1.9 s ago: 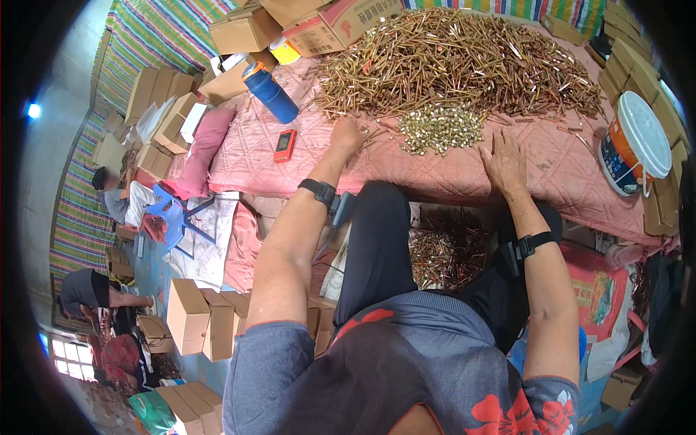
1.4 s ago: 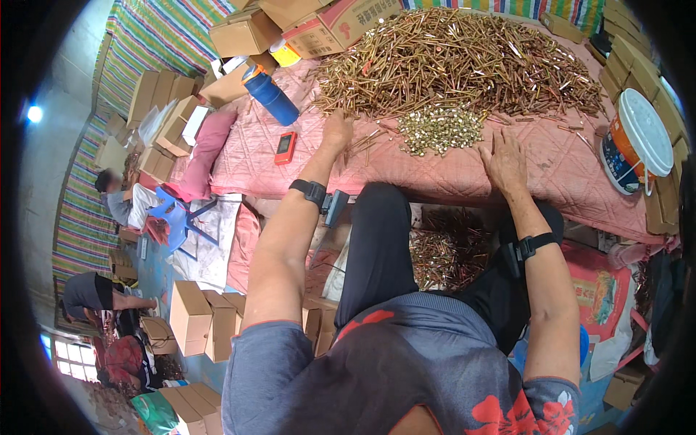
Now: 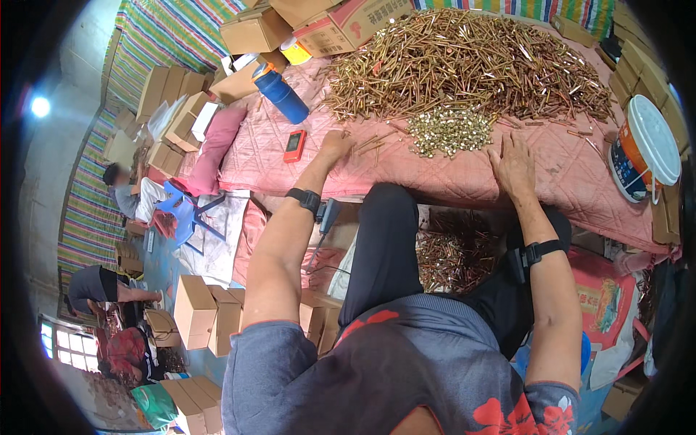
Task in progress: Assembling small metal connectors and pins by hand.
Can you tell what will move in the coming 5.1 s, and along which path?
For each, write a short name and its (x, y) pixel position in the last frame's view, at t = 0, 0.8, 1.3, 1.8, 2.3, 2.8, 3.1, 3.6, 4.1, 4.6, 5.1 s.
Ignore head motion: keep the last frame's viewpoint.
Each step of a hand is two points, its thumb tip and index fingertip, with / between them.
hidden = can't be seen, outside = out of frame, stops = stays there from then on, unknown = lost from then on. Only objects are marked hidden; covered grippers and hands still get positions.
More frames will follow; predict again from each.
bunch of brass pins: (347, 144) (369, 136) (310, 148) (331, 147) (334, 149) (337, 152) (337, 155) (337, 147) (321, 137) (312, 141) (336, 149)
left hand: (354, 139)/(348, 143) (375, 136)/(371, 128) (335, 146)/(333, 146) (338, 151)/(327, 160) (321, 149)/(328, 134) (330, 154)/(350, 143) (332, 154)/(344, 147) (336, 146)/(341, 140) (328, 132)/(327, 131) (319, 128)/(319, 133) (338, 144)/(330, 146)

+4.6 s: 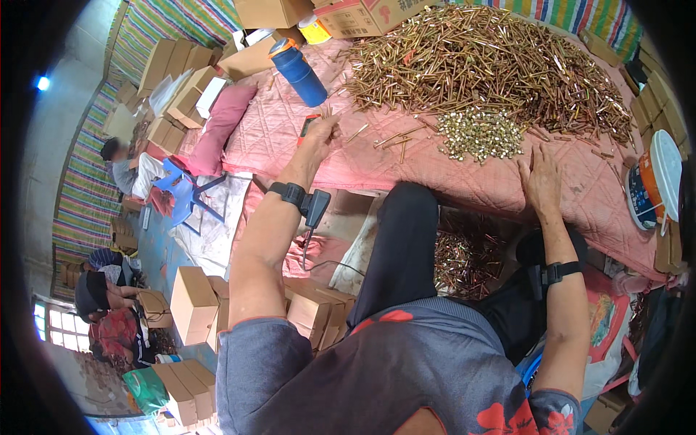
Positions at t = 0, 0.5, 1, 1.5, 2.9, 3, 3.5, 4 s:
bunch of brass pins: (331, 126) (355, 137) (361, 130) (350, 127) (381, 142) (373, 134) (401, 151) (387, 120)
left hand: (340, 114)/(339, 119) (359, 132)/(349, 133) (361, 129)/(362, 123) (354, 116)/(356, 122) (390, 140)/(385, 138) (387, 132)/(387, 137) (395, 153)/(403, 144) (402, 125)/(400, 128)

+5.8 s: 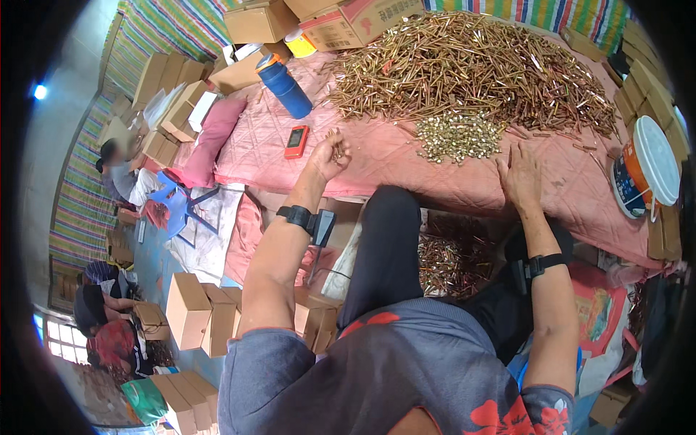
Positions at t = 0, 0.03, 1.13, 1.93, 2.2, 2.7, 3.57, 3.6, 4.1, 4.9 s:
bunch of brass pins: (337, 148) (334, 148) (410, 132) (416, 133) (436, 158) (461, 135) (425, 121) (424, 121) (418, 125) (428, 131)
left hand: (341, 136)/(343, 140) (340, 135)/(342, 139) (418, 138)/(419, 132) (423, 135)/(420, 135) (450, 167)/(442, 166) (469, 138)/(466, 141) (441, 123)/(445, 119) (439, 121)/(443, 118) (435, 124)/(438, 122) (445, 138)/(444, 136)
right hand: (499, 159)/(516, 143) (499, 159)/(516, 142) (496, 158)/(514, 143) (493, 157)/(511, 143) (494, 157)/(511, 144) (495, 158)/(511, 146) (497, 158)/(513, 144) (498, 159)/(514, 145) (503, 162)/(516, 148) (483, 126)/(484, 121)

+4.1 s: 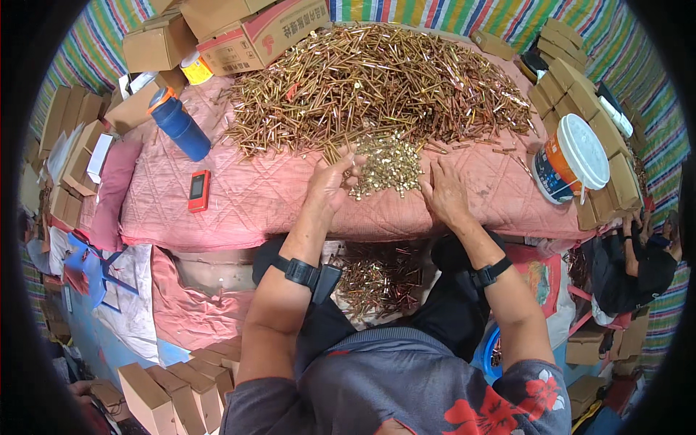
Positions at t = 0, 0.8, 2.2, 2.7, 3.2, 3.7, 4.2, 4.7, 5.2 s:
bunch of brass pins: (333, 156) (344, 162) (361, 169) (349, 163) (357, 171) stops
single brass pin: hidden (394, 142) (395, 172) (398, 173) (401, 174) (395, 177) (395, 184) (393, 180) (394, 177)
small brass connector nut: hidden hidden hidden (398, 191) (409, 171) (404, 172) stops
left hand: (352, 152)/(354, 149) (364, 168)/(362, 164) (384, 175)/(384, 178) (375, 166)/(374, 169) (380, 177)/(379, 179) (384, 183)/(383, 190) unknown
right hand: (425, 180)/(437, 163) (403, 147)/(403, 142) (404, 174)/(404, 176) (407, 196)/(402, 194) (413, 175)/(411, 173) (411, 173)/(408, 168) (409, 177)/(407, 174) stops

